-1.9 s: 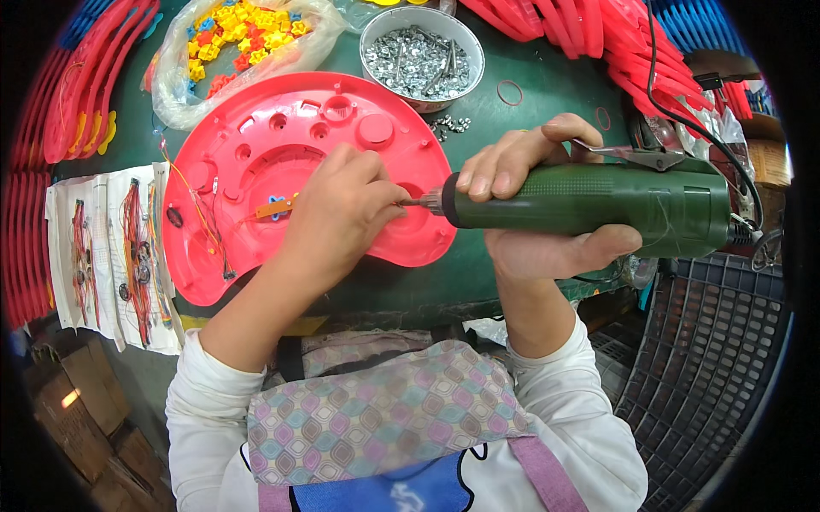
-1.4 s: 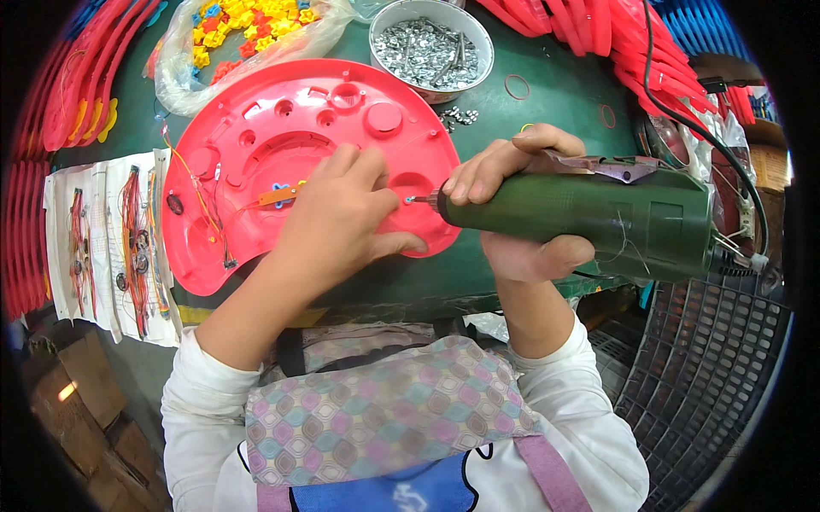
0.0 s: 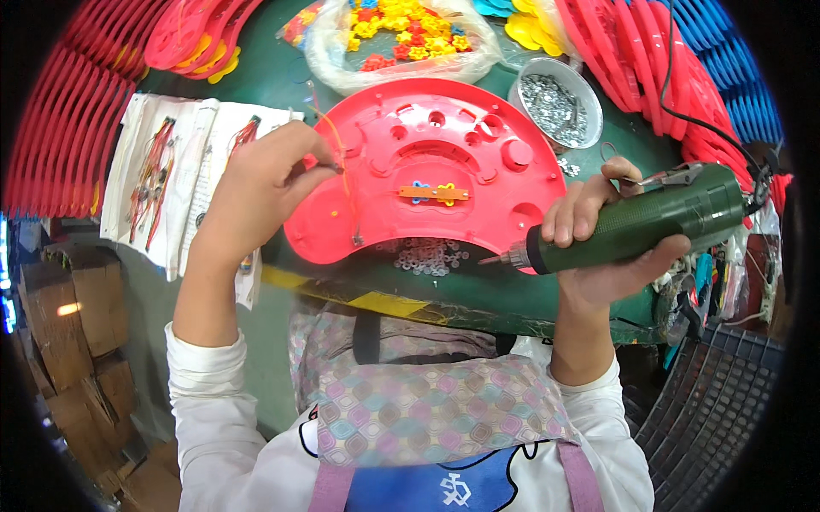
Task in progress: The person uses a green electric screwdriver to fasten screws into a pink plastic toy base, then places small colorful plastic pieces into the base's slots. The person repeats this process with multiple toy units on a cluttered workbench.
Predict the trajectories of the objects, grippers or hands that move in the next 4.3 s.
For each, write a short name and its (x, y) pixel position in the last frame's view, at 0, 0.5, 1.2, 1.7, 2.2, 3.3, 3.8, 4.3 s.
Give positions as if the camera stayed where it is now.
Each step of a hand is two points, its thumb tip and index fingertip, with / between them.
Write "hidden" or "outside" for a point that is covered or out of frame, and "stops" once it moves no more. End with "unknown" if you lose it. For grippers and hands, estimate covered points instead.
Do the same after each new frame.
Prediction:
green electric screwdriver: (634, 221) (666, 235) (681, 214) (684, 216) (660, 229) (564, 218) (569, 204) (548, 186)
small round speaker with wires: (311, 161) (495, 119) hidden hidden (493, 130) stops
thin yellow and red wires: (342, 166) (372, 122) stops
left hand: (324, 175)/(327, 156) (493, 128)/(500, 115) (478, 136)/(487, 127) (506, 158)/(511, 143) (487, 211)/(496, 199) (409, 221)/(411, 203) (396, 213)/(398, 200) (396, 203)/(395, 190)
right hand: (697, 254)/(608, 152) (710, 261)/(649, 178) (701, 225)/(667, 160) (706, 242)/(673, 157) (707, 285)/(664, 156) (645, 330)/(536, 97) (635, 287)/(534, 106) (573, 232)/(489, 102)

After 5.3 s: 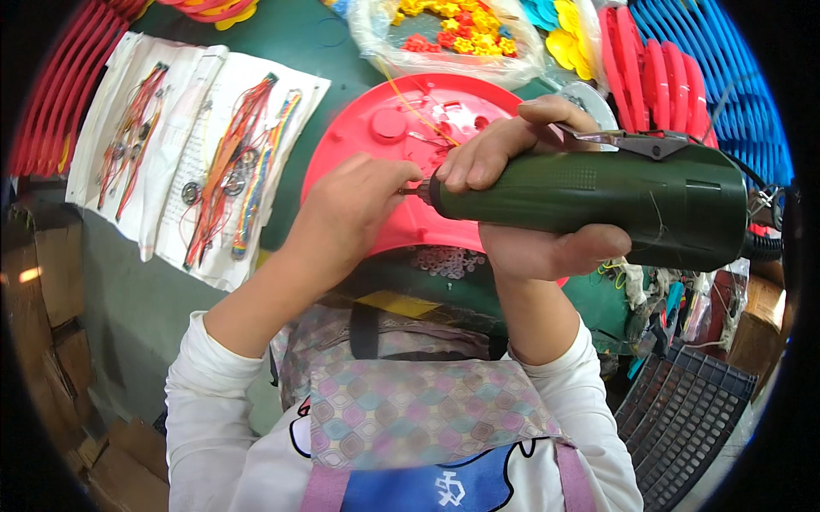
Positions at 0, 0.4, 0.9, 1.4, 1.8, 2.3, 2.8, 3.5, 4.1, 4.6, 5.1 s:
green electric screwdriver: (589, 198) (533, 191) (524, 184) (515, 178) (486, 158) (497, 121) (694, 224) (665, 175) (689, 199) (693, 210) (701, 223)
pink plastic toy base: (442, 164) (442, 164) (442, 164) (444, 161) (445, 162) (453, 160) (453, 183) stops
left hand: (400, 205)/(410, 177) (363, 209)/(366, 181) (362, 209)/(359, 182) (375, 238)/(347, 169) (372, 237)/(354, 168) (372, 234)/(348, 163) (448, 188)/(464, 142) (542, 145)/(543, 142) (546, 151)/(553, 134) (564, 159)/(571, 140) (569, 170)/(586, 152)
right hand: (639, 273)/(512, 79) (606, 272)/(445, 75) unknown

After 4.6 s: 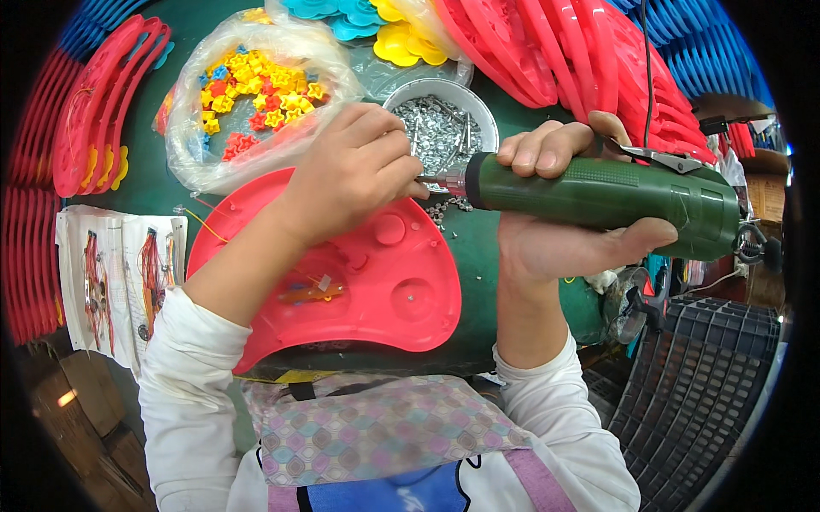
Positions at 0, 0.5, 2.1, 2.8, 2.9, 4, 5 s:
green electric screwdriver: (600, 196) (619, 212) (596, 229) (521, 182) (521, 181) (458, 192) (395, 165)
left hand: (412, 190)/(405, 168) (426, 198)/(429, 172) (430, 172)/(422, 165) (353, 212)/(348, 200) (353, 212)/(348, 200) (338, 221)/(339, 194) (344, 220)/(330, 209)
right hand: (676, 267)/(597, 106) (683, 295)/(630, 126) (679, 313)/(603, 129) (590, 200)/(478, 96) (590, 202)/(477, 96) (586, 290)/(406, 79) (488, 228)/(351, 114)

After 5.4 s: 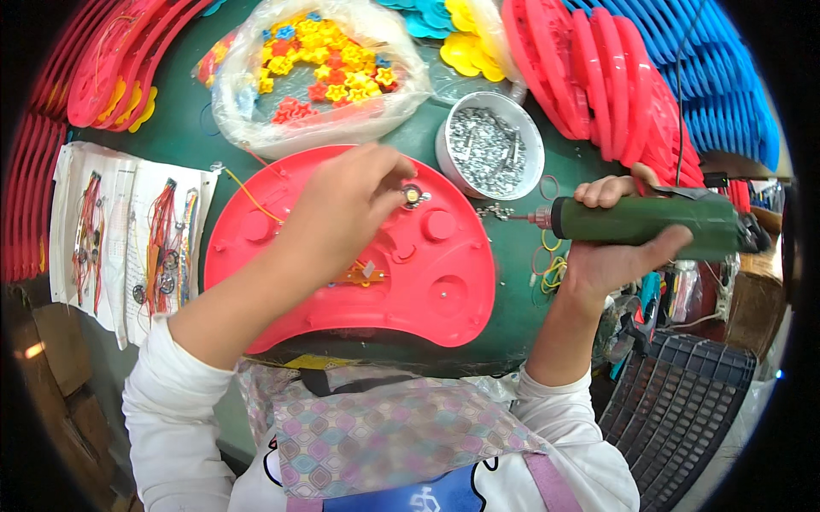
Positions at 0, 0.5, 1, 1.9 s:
green electric screwdriver: (644, 223) (606, 205) (588, 202) (588, 202)
thin yellow and red wires: (266, 212) (266, 212) (312, 221) (331, 246)
left hand: (406, 197)/(405, 173) (341, 146)/(362, 130) (275, 206)/(289, 193) (330, 219)/(345, 242)
right hand: (691, 245)/(631, 162) (592, 187)/(599, 179) (342, 248)/(359, 222) (348, 253)/(348, 233)

